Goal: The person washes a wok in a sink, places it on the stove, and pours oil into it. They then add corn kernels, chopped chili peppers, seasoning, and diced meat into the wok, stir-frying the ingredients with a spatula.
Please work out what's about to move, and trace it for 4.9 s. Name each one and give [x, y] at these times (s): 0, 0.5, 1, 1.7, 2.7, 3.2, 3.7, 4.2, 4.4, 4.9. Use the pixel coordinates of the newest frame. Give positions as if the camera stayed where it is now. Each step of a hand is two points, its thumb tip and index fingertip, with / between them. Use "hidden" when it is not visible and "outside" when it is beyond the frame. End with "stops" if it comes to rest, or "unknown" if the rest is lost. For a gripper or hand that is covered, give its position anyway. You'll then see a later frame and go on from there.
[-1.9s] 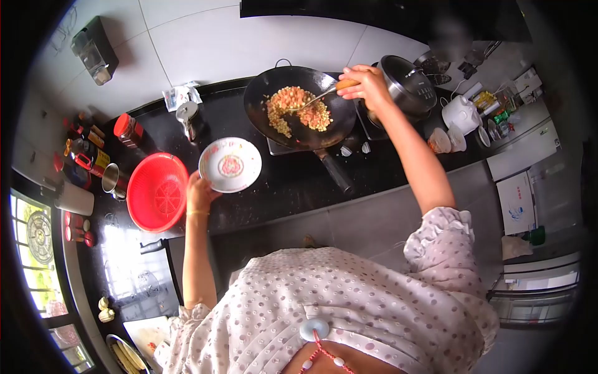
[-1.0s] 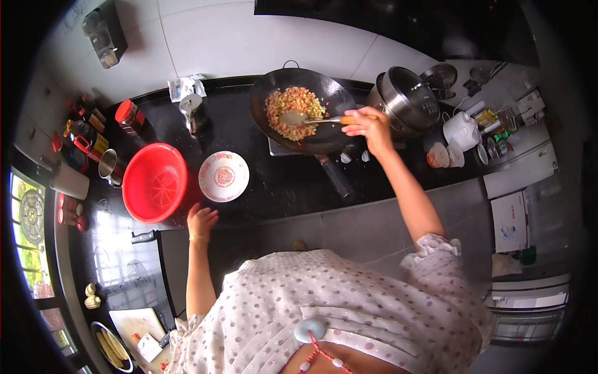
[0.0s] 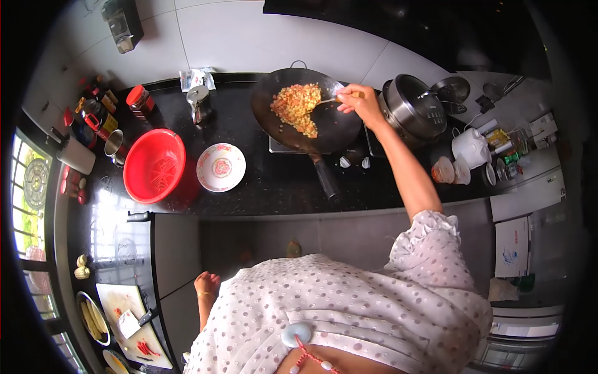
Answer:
metal spatula with wooden handle: [329, 101] [333, 134] [329, 123] [335, 99] [340, 138] [335, 129] [338, 108] [344, 104] [326, 91] [343, 132]
left hand: [210, 276]/[208, 277] [210, 281]/[209, 281] [211, 278]/[211, 274] [220, 289]/[215, 293] [217, 284]/[213, 287] [222, 287]/[218, 290] stops
right hand: [342, 96]/[341, 99] [361, 146]/[357, 141] [362, 128]/[358, 130] [366, 72]/[363, 83] [363, 152]/[359, 151] [356, 140]/[351, 134] [359, 74]/[361, 85] [358, 92]/[358, 96] [336, 91]/[336, 92] [372, 142]/[366, 142]

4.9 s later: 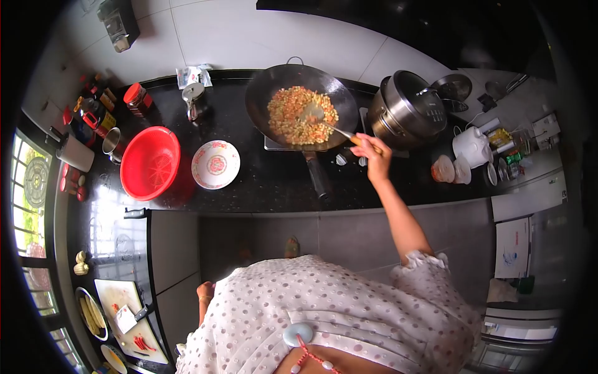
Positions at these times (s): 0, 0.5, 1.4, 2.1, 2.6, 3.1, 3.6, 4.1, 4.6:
metal spatula with wooden handle: [336, 129] [319, 120] [334, 117] [330, 120] [327, 97] [319, 94] [336, 139] [346, 135] [310, 118]
left hand: [217, 284]/[214, 287] [218, 284]/[215, 286] [216, 287]/[212, 291] [217, 286]/[213, 289] [220, 283]/[216, 288] [218, 285]/[213, 289] [226, 291]/[225, 291] [148, 234]/[145, 227] [87, 139]/[86, 136]
right hand: [366, 140]/[361, 140] [357, 125]/[351, 126] [376, 74]/[371, 91] [364, 103]/[361, 111] [348, 84]/[348, 89] [332, 99]/[334, 101] [367, 154]/[362, 150] [377, 141]/[370, 137] [337, 115]/[335, 119]

